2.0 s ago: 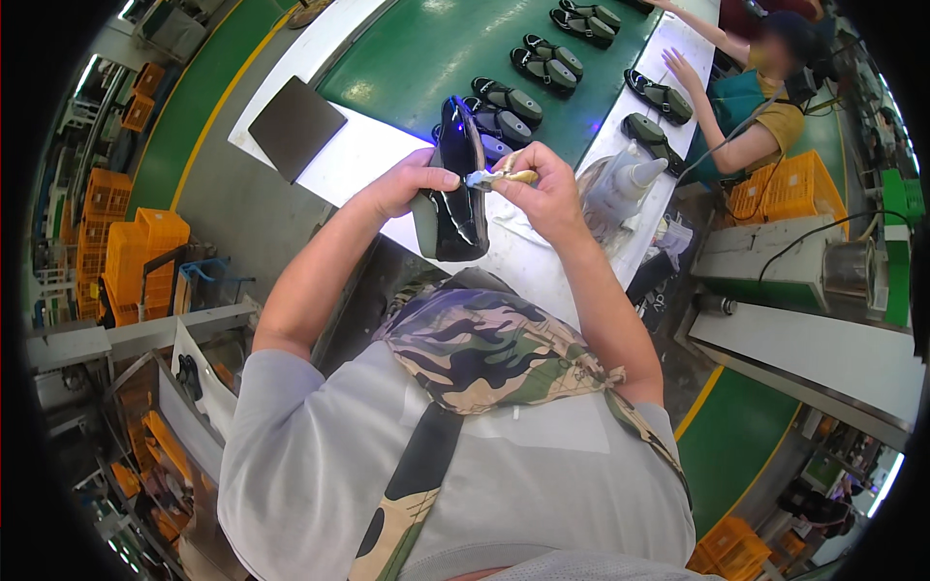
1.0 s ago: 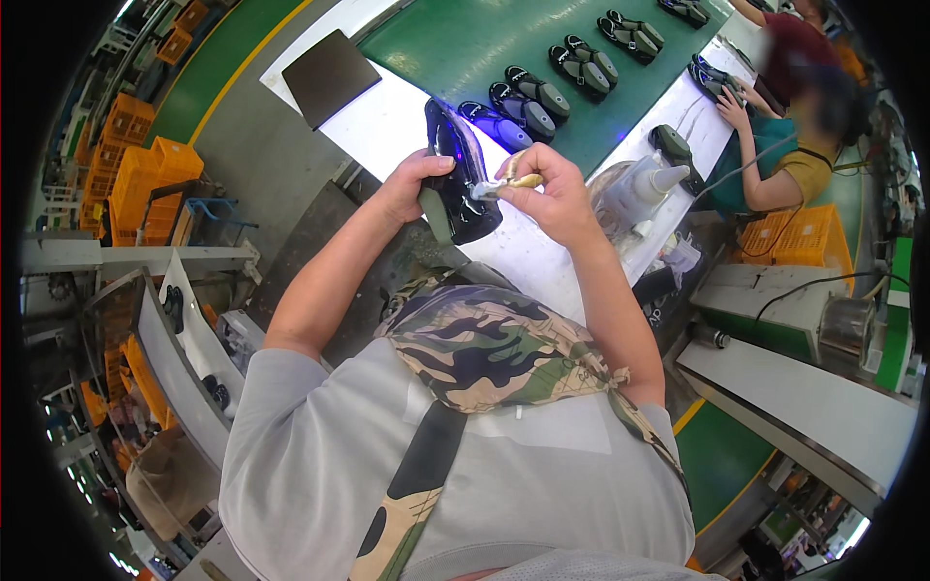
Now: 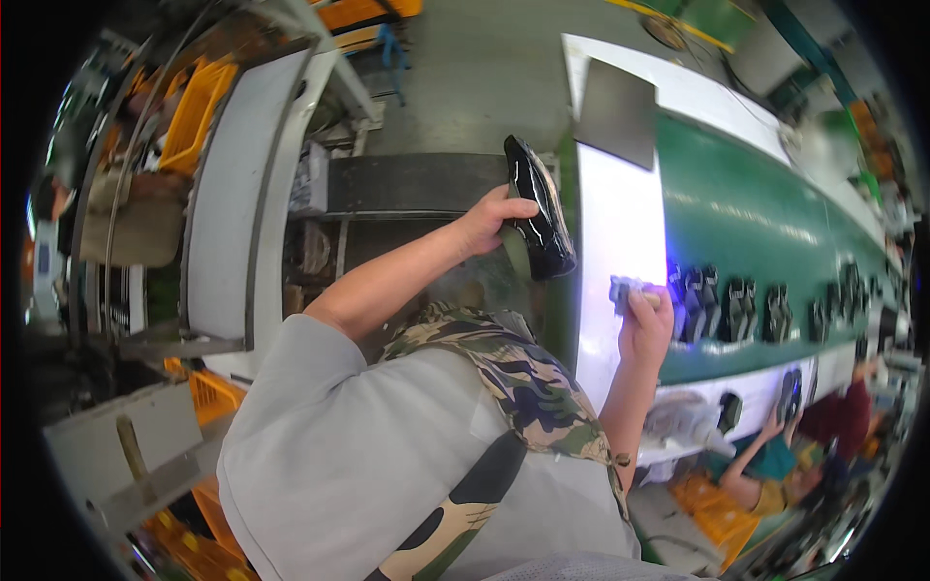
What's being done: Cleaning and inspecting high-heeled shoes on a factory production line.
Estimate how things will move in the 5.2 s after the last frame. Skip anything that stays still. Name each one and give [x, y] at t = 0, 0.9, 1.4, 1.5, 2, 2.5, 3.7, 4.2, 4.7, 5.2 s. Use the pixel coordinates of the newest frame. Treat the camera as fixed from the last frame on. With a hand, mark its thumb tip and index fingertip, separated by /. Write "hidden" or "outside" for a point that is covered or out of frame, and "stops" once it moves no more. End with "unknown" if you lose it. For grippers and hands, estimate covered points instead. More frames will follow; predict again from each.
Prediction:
glossy black shoe on green last: [536, 212] [181, 259] hidden hidden hidden hidden hidden hidden hidden hidden
small brush held with a cloth: [631, 295] [568, 267] [653, 409] [652, 433] [633, 434] [653, 416] [659, 401] [671, 410] [729, 374] [722, 352]
glossy black shoe on green last: [676, 302] [676, 302] [676, 302] [676, 302] [685, 296] [680, 295] [686, 300] [711, 307] [700, 317] [690, 363]
left hand: [533, 208]/[551, 197] [172, 241]/[169, 239] [622, 254]/[615, 258] [665, 299]/[647, 295] [697, 307]/[685, 299] [687, 299]/[686, 293] [693, 307]/[682, 306] [709, 309]/[706, 308] [687, 325]/[715, 317] [689, 342]/[717, 337]
right hand: [636, 296]/[645, 290] [569, 269]/[580, 263] [658, 408]/[660, 411] [656, 434]/[656, 438] [638, 437]/[637, 443] [657, 420]/[657, 425] [661, 401]/[660, 408] [673, 411]/[672, 419] [728, 377]/[731, 383] [722, 354]/[728, 354]

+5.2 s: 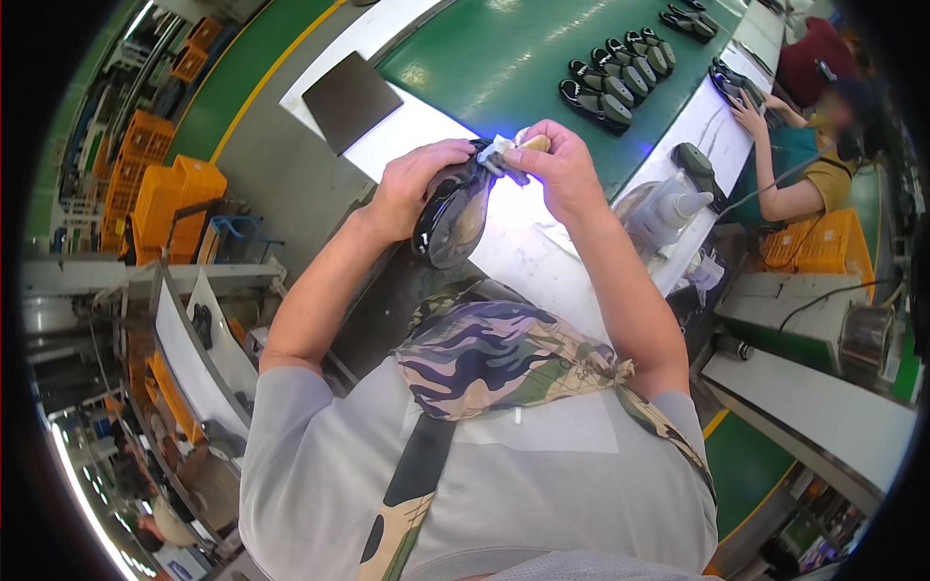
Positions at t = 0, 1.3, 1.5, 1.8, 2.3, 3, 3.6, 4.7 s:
small brush held with a cloth: [513, 153] [342, 229] [338, 226] [315, 242] [342, 233] [573, 233] [639, 256] [636, 285]
glossy black shoe on green last: [453, 211] [291, 250] [268, 272] [260, 292] [163, 332] [188, 395] stops
glossy black shoe on green last: [596, 106] [596, 106] [596, 106] [596, 106] [596, 106] [596, 106] [576, 120] [580, 98]
left hand: [462, 189]/[466, 156] [299, 249]/[309, 230] [269, 271]/[279, 250] [260, 294]/[265, 269] [161, 314]/[163, 313] [300, 197]/[297, 193] [594, 102]/[577, 131] [578, 109]/[590, 94]
right hand: [513, 154]/[527, 144] [347, 230]/[350, 213] [342, 229]/[344, 213] [314, 246]/[318, 230] [337, 219]/[338, 218] [582, 221]/[585, 224] [639, 259]/[644, 259] [641, 284]/[643, 287]

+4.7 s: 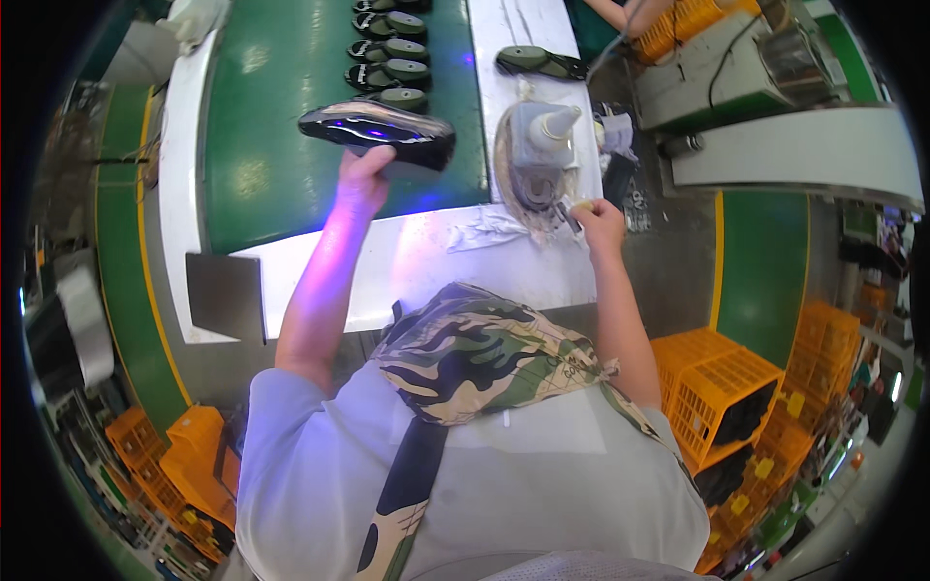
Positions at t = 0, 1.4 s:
small brush held with a cloth: [571, 215] [424, 230]
glossy black shoe on green last: [378, 134] [403, 282]
left hand: [386, 149]/[382, 116] [408, 281]/[392, 242]
right hand: [575, 211]/[578, 210] [422, 243]/[432, 220]

